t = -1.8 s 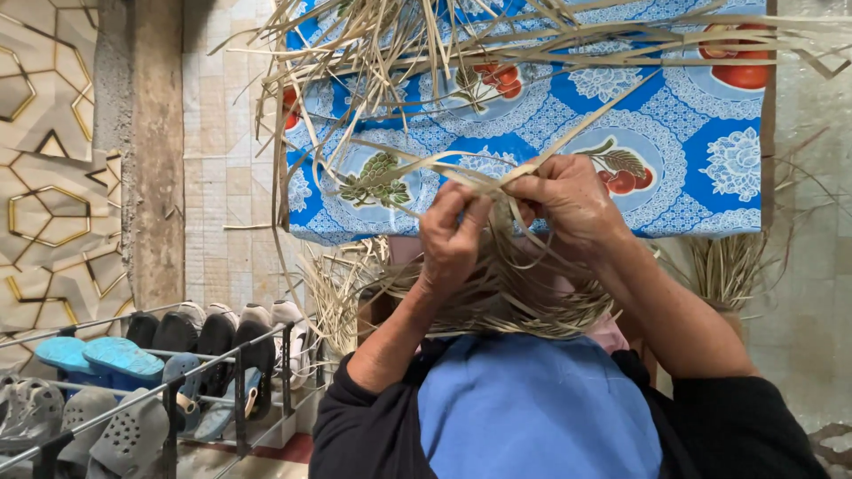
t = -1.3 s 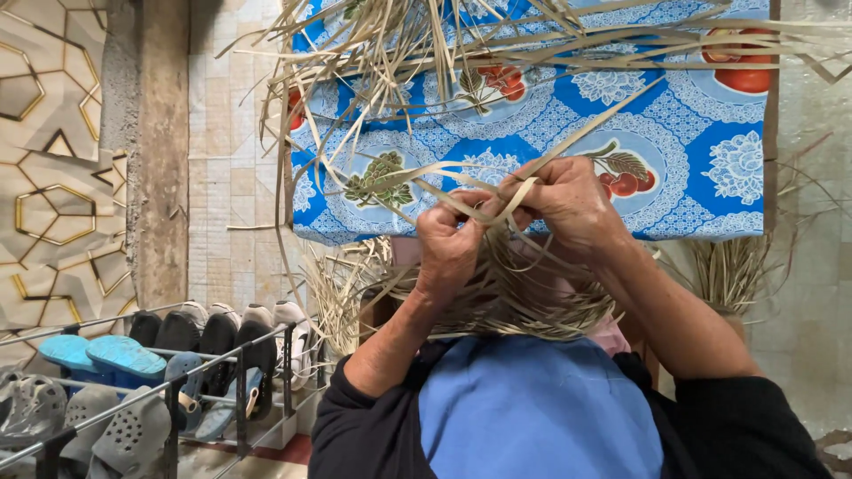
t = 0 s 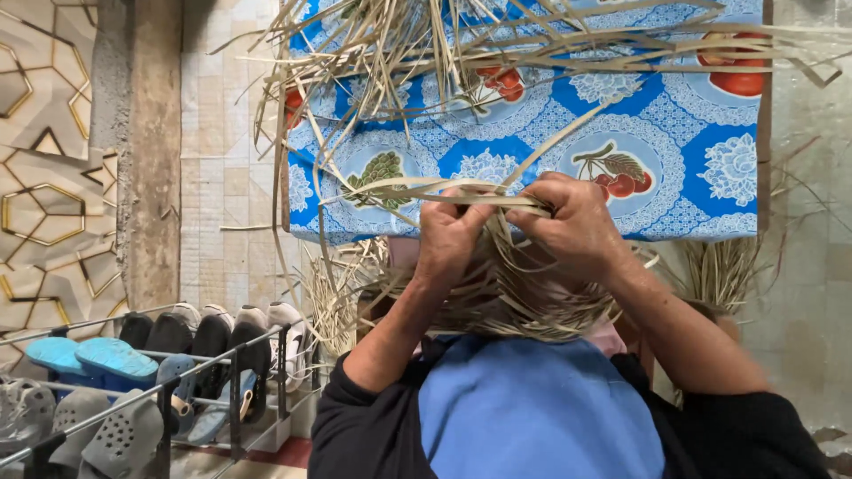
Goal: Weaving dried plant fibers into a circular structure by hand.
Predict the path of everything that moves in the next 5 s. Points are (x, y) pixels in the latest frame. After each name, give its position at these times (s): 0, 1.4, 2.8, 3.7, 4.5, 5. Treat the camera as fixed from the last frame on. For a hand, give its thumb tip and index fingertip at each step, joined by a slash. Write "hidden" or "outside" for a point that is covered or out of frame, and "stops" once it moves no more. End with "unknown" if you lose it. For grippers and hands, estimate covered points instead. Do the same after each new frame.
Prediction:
left hand: (497, 191)/(493, 191) (502, 196)/(501, 209) (497, 192)/(494, 191) (492, 193)/(492, 219) (502, 209)/(503, 201) (516, 223)/(516, 228)
right hand: (514, 213)/(515, 202) (539, 215)/(535, 208) (497, 196)/(511, 208) (501, 225)/(506, 220) (523, 203)/(518, 201) (494, 198)/(497, 194)

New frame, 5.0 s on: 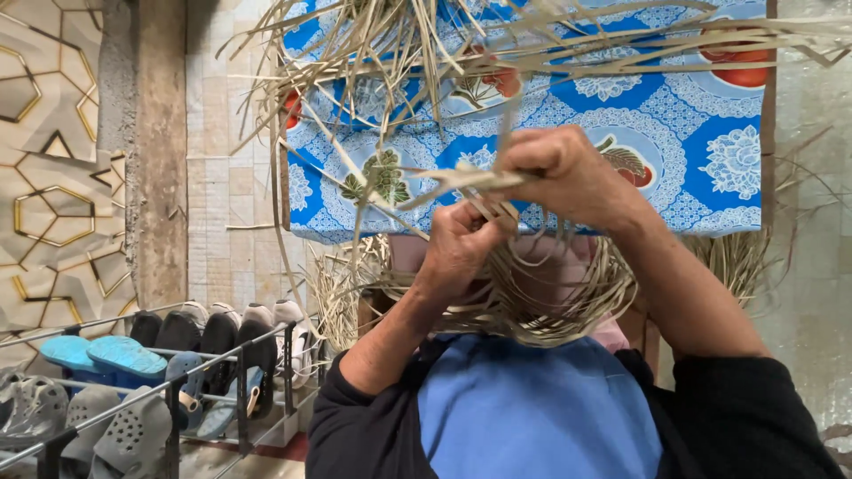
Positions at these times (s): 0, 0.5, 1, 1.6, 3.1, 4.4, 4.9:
left hand: (512, 222)/(512, 226) (503, 204)/(500, 217) (511, 200)/(508, 203) (492, 196)/(491, 189) (378, 144)/(341, 121) (514, 210)/(516, 216) (518, 211)/(513, 206)
right hand: (489, 197)/(492, 193) (516, 172)/(510, 153) (585, 338)/(562, 309) (506, 237)/(509, 234) (515, 205)/(518, 204) (514, 211)/(518, 202) (523, 227)/(520, 221)

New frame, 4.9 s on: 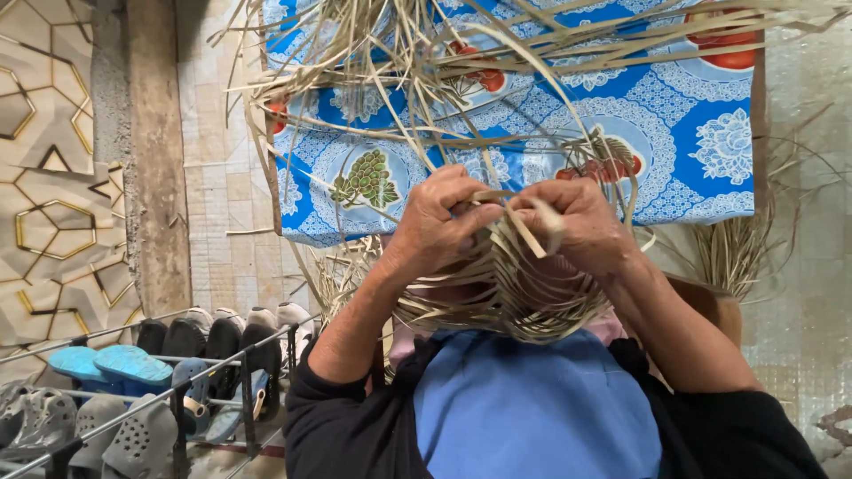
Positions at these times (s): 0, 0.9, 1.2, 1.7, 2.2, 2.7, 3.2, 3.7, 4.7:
woven dried fiber piece: (509, 266) (510, 262) (506, 268) (504, 271) (500, 279) (504, 264) (503, 284) (504, 271) (494, 270)
left hand: (502, 207)/(497, 202) (289, 98)/(221, 81) (452, 226)/(453, 231) (445, 226)/(446, 192) (482, 246)/(458, 256) (297, 232)/(265, 236) (519, 249)/(480, 253) (277, 254)/(249, 234) (484, 208)/(476, 226)
right hand: (510, 222)/(507, 216) (518, 198)/(520, 207) (508, 197)/(512, 195) (514, 206)/(515, 203) (502, 209)/(500, 209) (509, 196)/(514, 203) (495, 217)/(494, 218) (506, 199)/(510, 204) (492, 204)/(494, 204)

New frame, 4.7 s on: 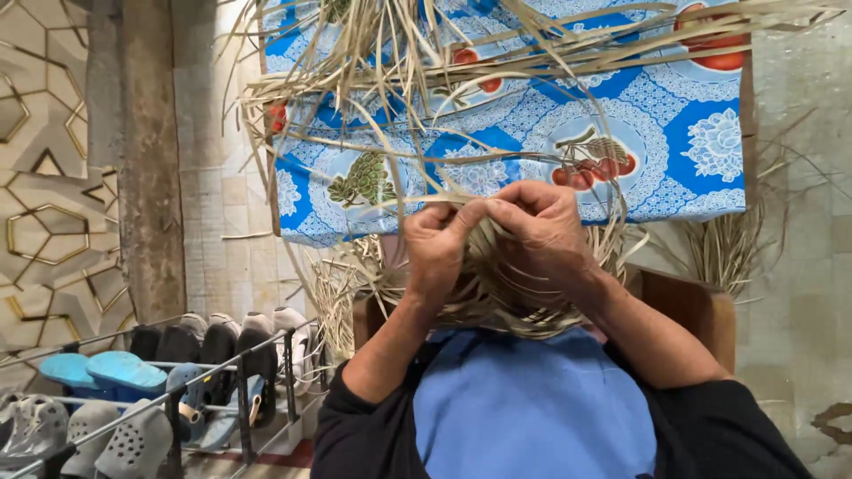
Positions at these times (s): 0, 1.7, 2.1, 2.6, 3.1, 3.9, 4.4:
woven dried fiber piece: (493, 266) (486, 248) (478, 248) (478, 259) (477, 248) (481, 247) (472, 252)
left hand: (483, 205)/(475, 223) (461, 221)/(458, 206) (466, 268)/(507, 218) (311, 192)/(275, 163) (485, 289)/(487, 271) (459, 332)/(434, 325) (336, 297)/(337, 280)
right hand: (490, 202)/(492, 202) outside (493, 289)/(463, 279) (662, 220)/(658, 218) (506, 267)/(489, 259) (544, 248)/(521, 244) (538, 242)/(552, 260)

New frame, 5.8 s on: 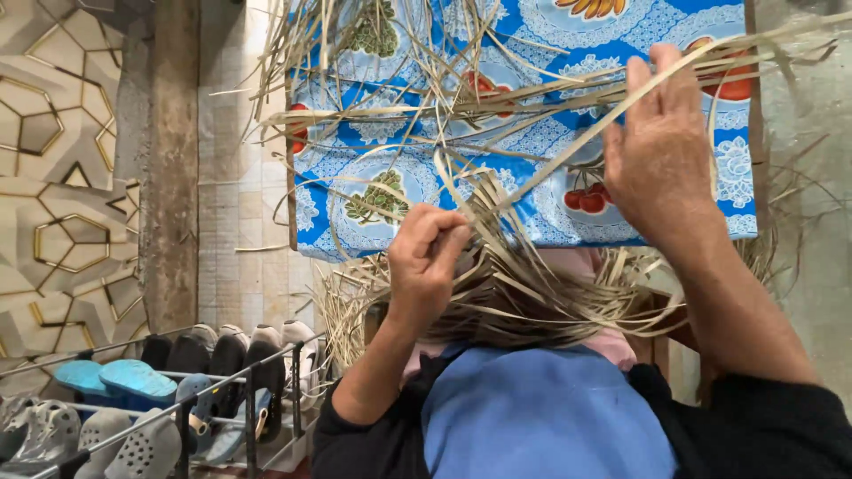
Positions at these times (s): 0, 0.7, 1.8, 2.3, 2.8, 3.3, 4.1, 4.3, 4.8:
left hand: (464, 229)/(467, 229) (452, 192)/(454, 200) (484, 224)/(483, 219) (488, 225)/(485, 226) (490, 228)/(485, 230) (488, 230)/(484, 231) (336, 81)/(333, 73) (387, 135)/(357, 120) (486, 228)/(484, 221)
right hand: (596, 138)/(610, 96) (525, 141)/(526, 104) (498, 211)/(497, 210) (502, 240)/(496, 192) (498, 233)/(495, 206) (496, 218)/(497, 217) (505, 215)/(503, 225) (505, 203)/(504, 210) (492, 207)/(500, 218)

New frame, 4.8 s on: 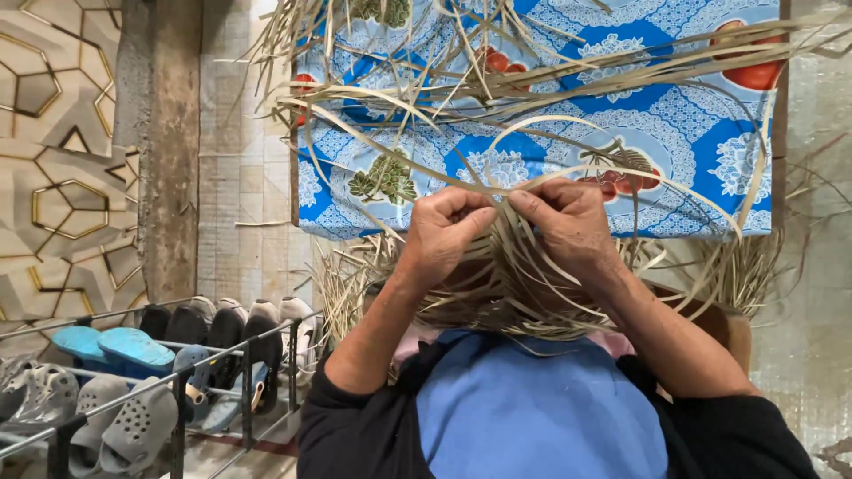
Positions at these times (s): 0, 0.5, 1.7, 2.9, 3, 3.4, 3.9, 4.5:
woven dried fiber piece: (509, 263) (507, 264) (512, 269) (510, 276) (513, 277) (503, 278) (510, 282) (512, 274)
left hand: (496, 213)/(495, 206) (501, 199)/(499, 193) (507, 214)/(498, 216) (505, 216)/(504, 220) (504, 218)/(505, 222) (496, 208)/(500, 207) (515, 214)/(516, 220) (511, 205)/(511, 210)
right hand: (504, 191)/(512, 203) (510, 202)/(513, 197) (526, 203)/(523, 201) (510, 206)/(504, 214) (507, 202)/(520, 219) (504, 228)/(503, 228) (524, 255)/(530, 257) (531, 240)/(546, 243)

